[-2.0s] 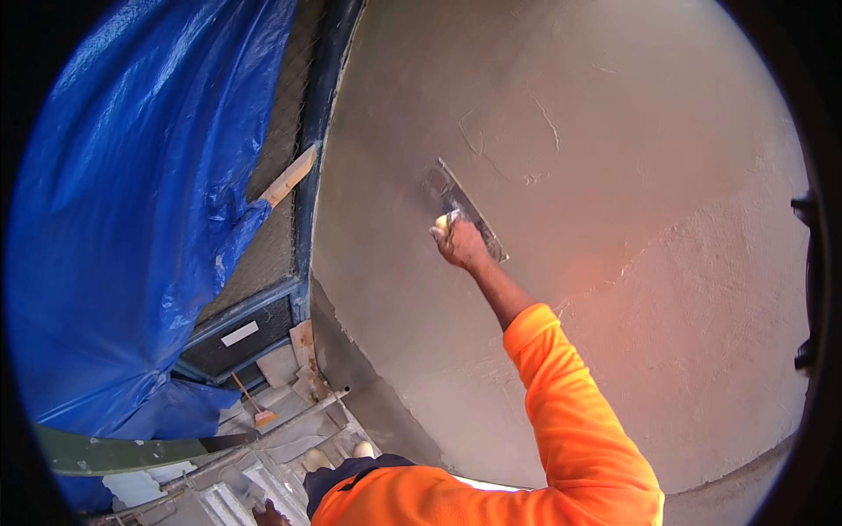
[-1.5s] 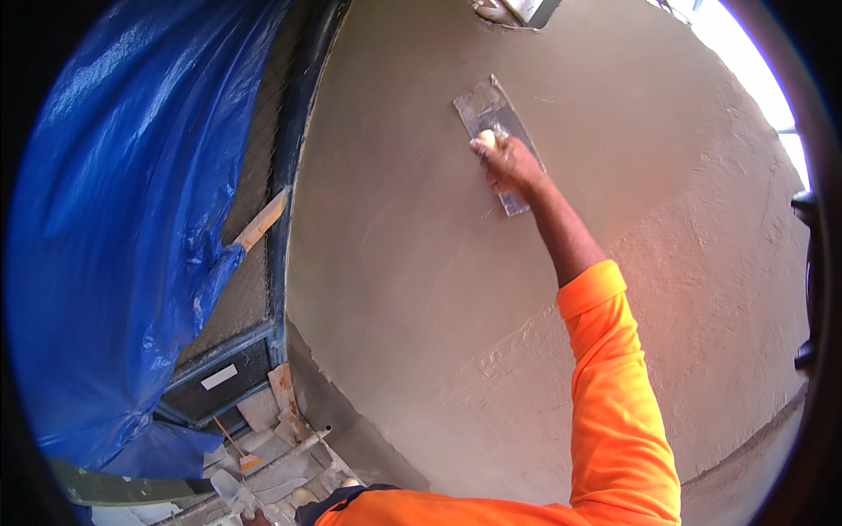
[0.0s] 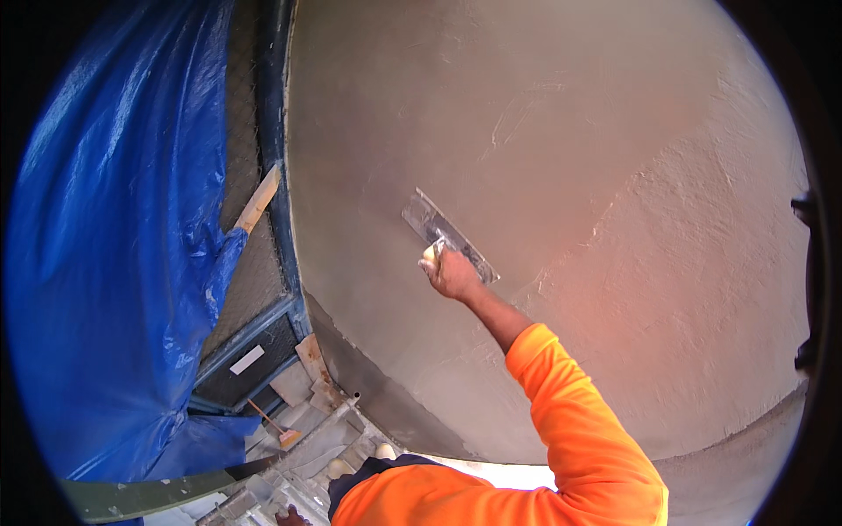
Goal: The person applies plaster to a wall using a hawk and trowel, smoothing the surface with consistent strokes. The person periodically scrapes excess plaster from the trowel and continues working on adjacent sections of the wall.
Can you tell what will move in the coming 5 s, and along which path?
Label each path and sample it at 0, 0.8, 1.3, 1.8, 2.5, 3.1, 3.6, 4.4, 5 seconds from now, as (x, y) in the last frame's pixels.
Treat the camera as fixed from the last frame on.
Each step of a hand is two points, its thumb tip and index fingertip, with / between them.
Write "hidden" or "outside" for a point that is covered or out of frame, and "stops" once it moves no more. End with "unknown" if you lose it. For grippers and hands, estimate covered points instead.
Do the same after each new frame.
rectangular steel finishing trowel: (449, 238) (612, 63) hidden (805, 227) (517, 508) outside outside outside outside
round-tipped bucket trowel with wooden handle: (279, 500) hidden hidden hidden (292, 478) (329, 428) (324, 473) (552, 519) outside
left hand: (291, 505)/(281, 502) (276, 459)/(276, 452) (282, 451)/(292, 449) (306, 450)/(301, 443) (308, 498)/(297, 496) (330, 454)/(316, 448) (328, 492)/(310, 485) outside/(527, 521) outside
right hand: (422, 262)/(438, 257) (595, 61)/(605, 87) unknown

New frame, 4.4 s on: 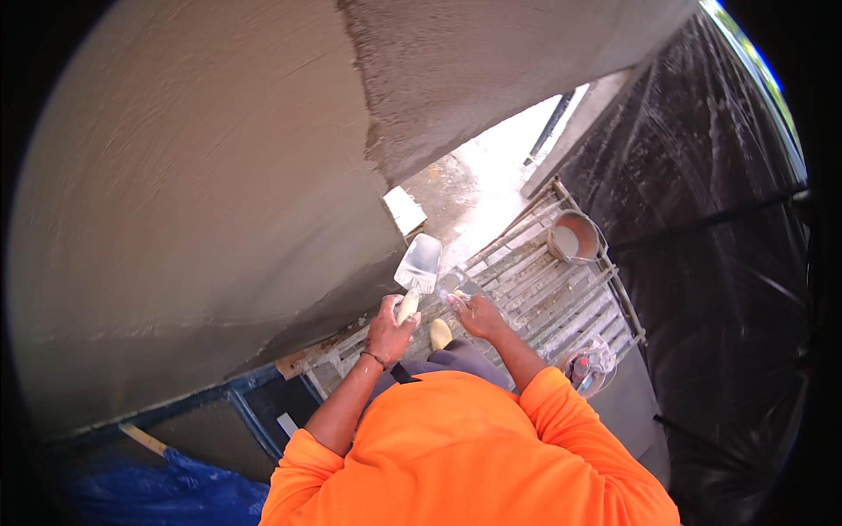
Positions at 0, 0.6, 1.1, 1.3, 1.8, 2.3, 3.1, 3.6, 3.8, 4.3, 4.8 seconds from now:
rectangular steel finishing trowel: (460, 292) (443, 276) (452, 294) (469, 302) (527, 251) (517, 217) (438, 258) (392, 282) (366, 309) (342, 321) (335, 323)
round-tipped bucket trowel with wooden handle: (418, 270) (489, 252) (504, 270) (514, 278) (612, 308) (497, 465) (530, 431) (510, 425) (515, 424) (535, 373) (511, 398)
left hand: (416, 317)/(401, 306) (444, 316)/(437, 301) (448, 312)/(455, 313) (456, 311)/(466, 313) (505, 289)/(508, 282) (485, 263)/(486, 249) (476, 253)/(473, 245) (380, 294)/(377, 284) (356, 325)/(352, 314) (335, 335)/(330, 323) (327, 335)/(322, 327)
right hand: (450, 303)/(462, 311) (454, 283)/(448, 303) (469, 309)/(453, 308) (482, 317)/(457, 314) (564, 337)/(552, 329) (473, 465)/(472, 468) (513, 433)/(512, 441) (495, 439)/(500, 445) (501, 442)/(509, 446) (522, 399)/(529, 405) (499, 420)/(507, 426)

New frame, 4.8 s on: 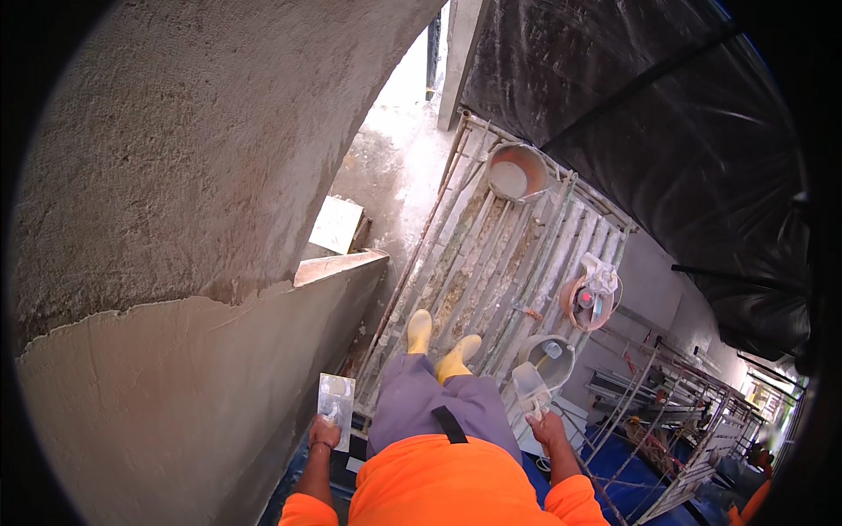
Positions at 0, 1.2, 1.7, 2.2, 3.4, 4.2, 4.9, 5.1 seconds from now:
rectangular steel finishing trowel: (334, 410) (446, 353) (443, 345) (475, 353) (491, 421) (489, 370) (465, 356) (438, 339)
round-tipped bucket trowel with wooden handle: (530, 388) (470, 357) (542, 347) (508, 312) (553, 368) (577, 303) (526, 291) (542, 294)
left hand: (334, 427)/(326, 419) (429, 335)/(452, 331) (423, 333)/(453, 340) (462, 343)/(488, 352) (498, 468)/(521, 440) (480, 374)/(502, 343) (451, 359)/(481, 348) (436, 331)/(464, 322)
right hand: (527, 417)/(538, 413) (523, 397)/(522, 387) (561, 391)/(565, 380) (522, 368)/(534, 356) (525, 359)/(547, 324) (517, 390)/(525, 363) (503, 392)/(527, 359) (521, 379)/(544, 351)

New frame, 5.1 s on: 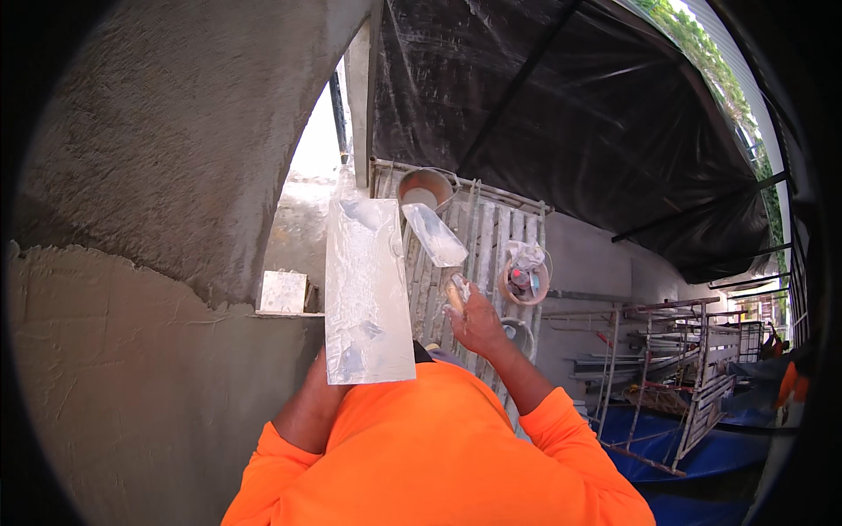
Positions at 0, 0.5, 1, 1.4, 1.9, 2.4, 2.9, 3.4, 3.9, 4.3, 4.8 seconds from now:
rectangular steel finishing trowel: (367, 291) (349, 282) (330, 304) (336, 308) (351, 262) (348, 266) (329, 257) (345, 256) (345, 263) (309, 243) (313, 224)
round-tipped bucket trowel with wooden handle: (435, 237) (384, 325) (345, 189) (364, 192) (389, 291) (358, 195) (398, 217) (358, 200) (361, 243) (382, 248) (391, 238)
left hand: (363, 282)/(384, 273) (337, 277)/(357, 271) (313, 305)/(326, 291) (318, 315)/(329, 297) (338, 269)/(353, 247) (334, 264)/(345, 248) (317, 256)/(326, 239) (326, 254)/(339, 236) (330, 255)/(349, 246) (309, 241)/(310, 240) (311, 222)/(313, 218)
right hand: (448, 310)/(458, 281) (422, 327)/(430, 312) (376, 229)/(384, 220) (392, 228)/(398, 222) (418, 273)/(415, 262) (395, 217)/(400, 221) (429, 222)/(443, 236) (394, 229)/(392, 215) (418, 259)/(408, 240) (434, 270)/(430, 253) (429, 257)/(428, 239)

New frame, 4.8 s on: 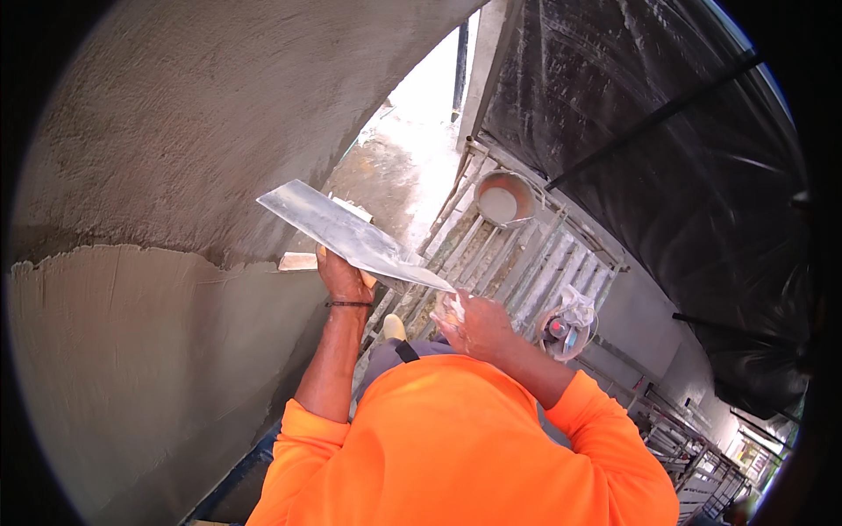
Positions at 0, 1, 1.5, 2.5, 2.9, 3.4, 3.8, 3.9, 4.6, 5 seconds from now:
rectangular steel finishing trowel: (337, 230) (411, 252) (393, 252) (382, 250) (359, 263) (365, 279) (369, 287) (371, 285) (367, 284) (380, 273)
round-tipped bucket trowel with wooden handle: (414, 274) (426, 247) (442, 197) (435, 193) (414, 252) (413, 244) (416, 244) (416, 225) (422, 232) (448, 235)
left hand: (334, 229)/(341, 221) (397, 239)/(421, 236) (379, 237)/(401, 233) (371, 250)/(366, 249) (365, 275)/(343, 257) (365, 296)/(348, 269) (366, 303)/(353, 280) (365, 303)/(353, 281) (367, 290)/(354, 276) (378, 274)/(371, 266)
right hand: (442, 313)/(455, 290) (464, 277)/(475, 261) (476, 252)/(472, 262) (450, 240)/(464, 231) (458, 253)/(461, 241) (457, 245)/(461, 233) (459, 249)/(464, 237) (460, 245)/(465, 232) (445, 280)/(456, 270) (453, 282)/(464, 279)

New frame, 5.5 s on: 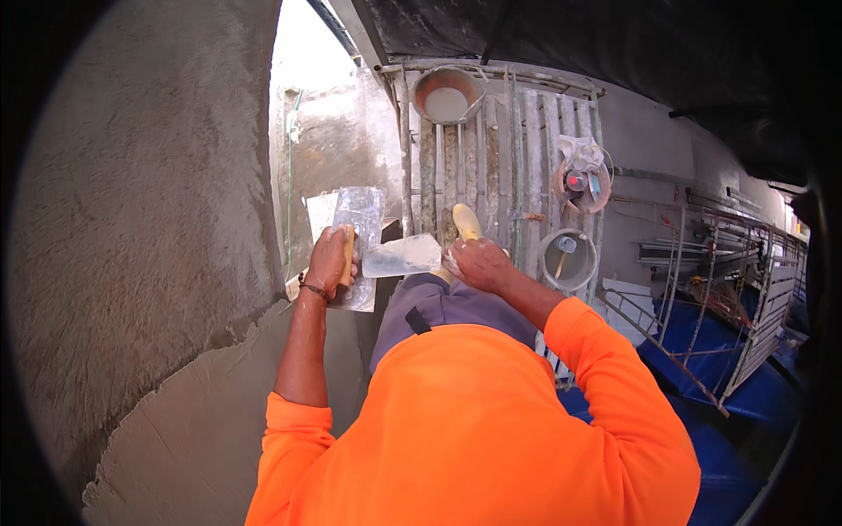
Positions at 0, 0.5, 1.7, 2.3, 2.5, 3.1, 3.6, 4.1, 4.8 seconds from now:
rectangular steel finishing trowel: (354, 249) (355, 261) (376, 232) (375, 183) (395, 192) (393, 214) (417, 241) (487, 211) (421, 160)
round-tipped bucket trowel with wooden handle: (404, 256) (371, 233) (427, 220) (493, 221) (475, 234) (497, 211) (510, 223) (559, 221) (506, 226)
left hand: (341, 229)/(348, 237) (355, 252)/(352, 260) (360, 198)/(368, 214) (350, 176)/(355, 169) (368, 189)/(378, 177) (376, 205)/(380, 194) (403, 211)/(415, 220) (464, 202)/(486, 203) (458, 183)/(482, 181)
right hand: (450, 262)/(457, 250) (418, 262)/(427, 248) (484, 242)/(479, 229) (511, 275)/(522, 260) (506, 283)/(514, 265) (522, 261)/(529, 243) (529, 273)/(525, 270) (578, 266)/(555, 281) (532, 270)/(526, 276)

